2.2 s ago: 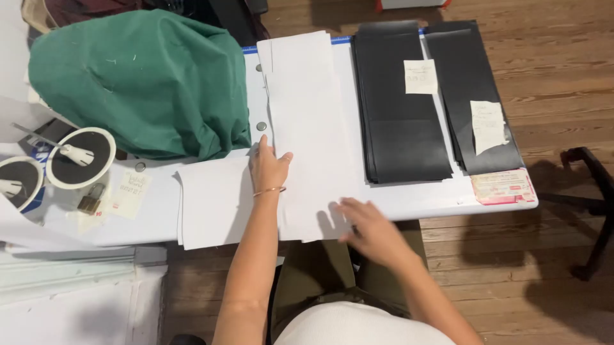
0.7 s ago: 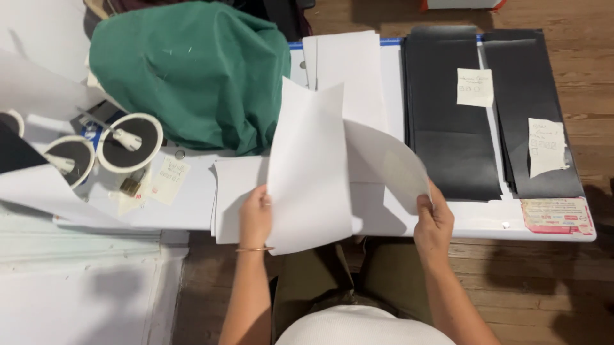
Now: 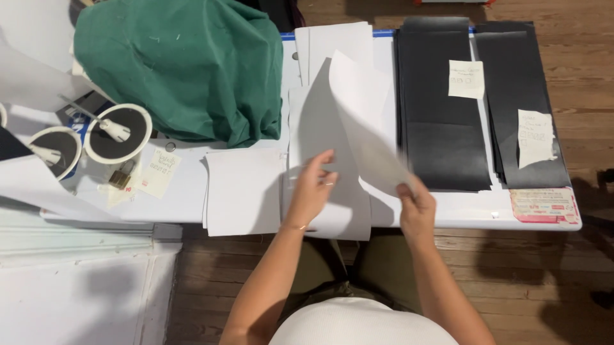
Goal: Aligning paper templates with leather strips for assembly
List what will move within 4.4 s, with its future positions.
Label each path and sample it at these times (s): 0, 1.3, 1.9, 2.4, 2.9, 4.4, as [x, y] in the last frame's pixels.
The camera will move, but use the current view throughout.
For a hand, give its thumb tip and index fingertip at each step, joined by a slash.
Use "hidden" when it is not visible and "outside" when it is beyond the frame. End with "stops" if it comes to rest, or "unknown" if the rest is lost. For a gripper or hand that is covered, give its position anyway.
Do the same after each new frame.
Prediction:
stack of long white paper templates: [336, 77] [336, 77] [336, 77] [336, 77] [336, 77] [351, 57]
bunch of white paper templates: [324, 163] [324, 163] [324, 163] [317, 172] [328, 173] [308, 178]
thin bunch of white paper templates: [369, 125] [343, 142] [349, 131] [351, 142] [331, 174] [309, 178]
left hand: [336, 176]/[331, 152] [183, 181]/[191, 180] [224, 194]/[238, 192] [309, 234]/[305, 240] [310, 212]/[303, 200] [289, 221]/[279, 198]
right hand: [402, 185]/[401, 173] [356, 216]/[345, 204] [387, 194]/[383, 204] [382, 208]/[376, 210] [353, 242]/[344, 245] [391, 106]/[383, 82]

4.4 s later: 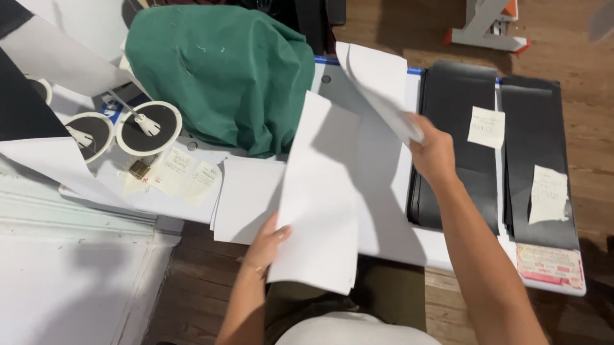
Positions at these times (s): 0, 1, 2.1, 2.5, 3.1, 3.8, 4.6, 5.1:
stack of long white paper templates: [379, 86] [356, 170] [343, 158] [337, 164] [340, 165] [346, 194] stops
stack of black leather strips: [459, 149] [459, 149] [429, 159] [419, 173] [420, 173] [435, 207] [426, 203] [434, 204]
square handwritten note: [486, 127] [486, 127] [462, 134] [450, 149] [450, 147] [466, 185] [447, 89] [449, 91]
left hand: [295, 232]/[288, 208] [336, 191]/[320, 172] [326, 173]/[310, 152] [315, 179]/[302, 158] [318, 179]/[306, 157] [326, 213]/[311, 187] [319, 212]/[303, 191] [323, 209]/[306, 188]
right hand: [411, 138]/[407, 115] [341, 240]/[353, 203] [419, 191]/[441, 166] [418, 202]/[442, 177] [399, 178]/[415, 153] [420, 215]/[438, 187] [415, 103]/[427, 86] [385, 244]/[393, 203]

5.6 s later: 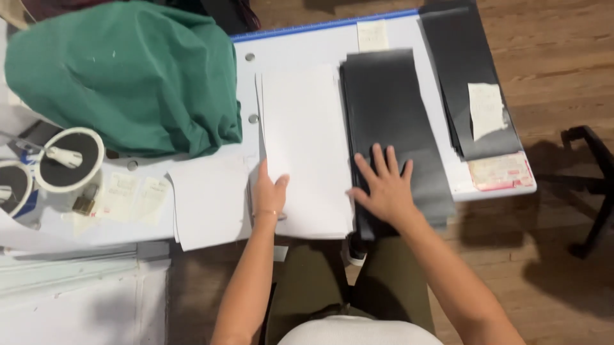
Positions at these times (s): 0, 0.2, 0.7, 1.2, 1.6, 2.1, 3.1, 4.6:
stack of long white paper templates: [305, 153] [304, 171] [316, 231] stops
stack of black leather strips: [393, 142] [403, 139] [405, 147] stops
left hand: [287, 175]/[267, 159] [286, 182]/[260, 160] [322, 231]/[327, 206] [316, 215]/[311, 218] [312, 202]/[301, 202] [321, 234]/[324, 212] [323, 233]/[323, 215] [328, 216]/[316, 210]
right hand: [351, 192]/[358, 158] [368, 186]/[381, 148] [409, 231]/[409, 195] [417, 209]/[415, 204] stops

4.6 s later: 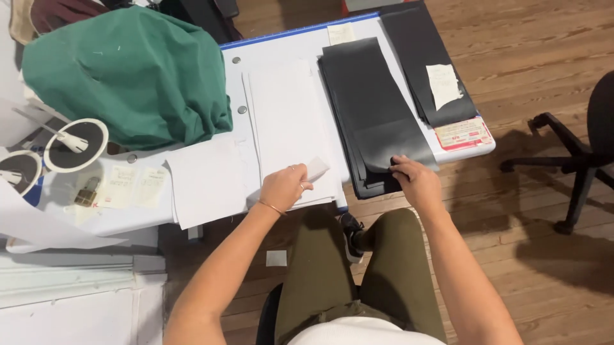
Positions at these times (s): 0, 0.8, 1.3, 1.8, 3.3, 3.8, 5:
black leather strip: [378, 107] [370, 106] [343, 113] [312, 129] [292, 136] [291, 137] [502, 199]
long white paper template: [292, 127] [293, 126] [285, 132] [274, 139] [258, 150] [258, 152] [544, 255]
left hand: [313, 186]/[301, 182] [301, 179]/[302, 180] [303, 186]/[310, 180] [298, 207]/[299, 198] [286, 206]/[287, 203] [290, 207]/[287, 212] [381, 205]/[398, 207]
right hand: [394, 174]/[392, 170] [393, 170]/[384, 161] [325, 162]/[311, 158] [298, 186]/[289, 185] [296, 201]/[292, 196] [302, 201]/[296, 198] [610, 255]/outside

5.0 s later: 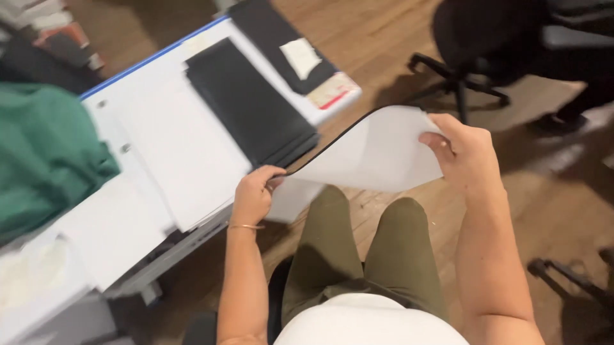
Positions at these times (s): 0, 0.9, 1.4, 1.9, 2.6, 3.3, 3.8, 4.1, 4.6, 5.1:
black leather strip: [350, 129] outside outside outside outside hidden hidden hidden hidden hidden
long white paper template: [369, 156] outside outside outside outside outside outside hidden hidden hidden
long white paper template: hidden hidden hidden hidden hidden hidden hidden hidden [171, 157] [157, 150]
left hand: [273, 179]/[287, 174] outside outside outside outside outside outside [283, 287]/[289, 272] [217, 221]/[210, 193] [189, 190]/[188, 191]
right hand: [427, 137]/[423, 124] outside outside outside outside outside outside [406, 284]/[405, 268] [299, 220]/[293, 209] [242, 211]/[226, 200]

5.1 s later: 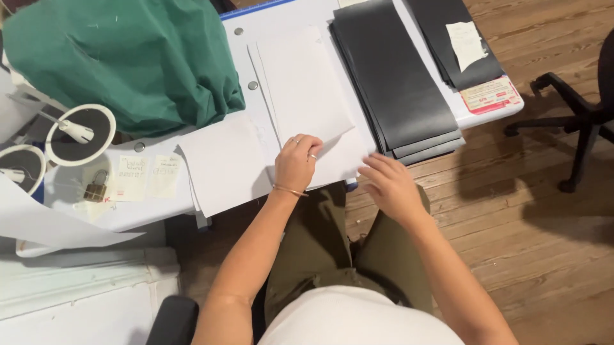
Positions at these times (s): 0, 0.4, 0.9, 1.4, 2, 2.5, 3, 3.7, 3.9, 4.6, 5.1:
long white paper template: [307, 94] [306, 94] [305, 93] [309, 91] [302, 98] [302, 85] [308, 91] [315, 94] [316, 84] [302, 114] [291, 127]
black leather strip: [396, 74] [396, 74] [396, 74] [396, 74] [396, 74] [396, 74] [396, 74] [394, 72] [393, 75] [349, 101] [324, 122]
left hand: [323, 146]/[318, 146] [323, 163]/[323, 158] [319, 155]/[323, 152] [323, 152]/[319, 155] [330, 169]/[324, 171] [323, 150]/[322, 153] [324, 151]/[323, 156] [326, 160]/[332, 159] [328, 141]/[336, 140] [341, 191]/[345, 190] [337, 201]/[341, 202]
right hand: [365, 186]/[358, 170] [350, 184]/[341, 157] [350, 162]/[341, 159] [359, 140]/[356, 136] [328, 40]/[321, 35] [503, 81]/[509, 70] [554, 130]/[568, 116] [421, 155]/[414, 125] [419, 151]/[407, 123] [355, 160]/[344, 160] [347, 179]/[335, 183]

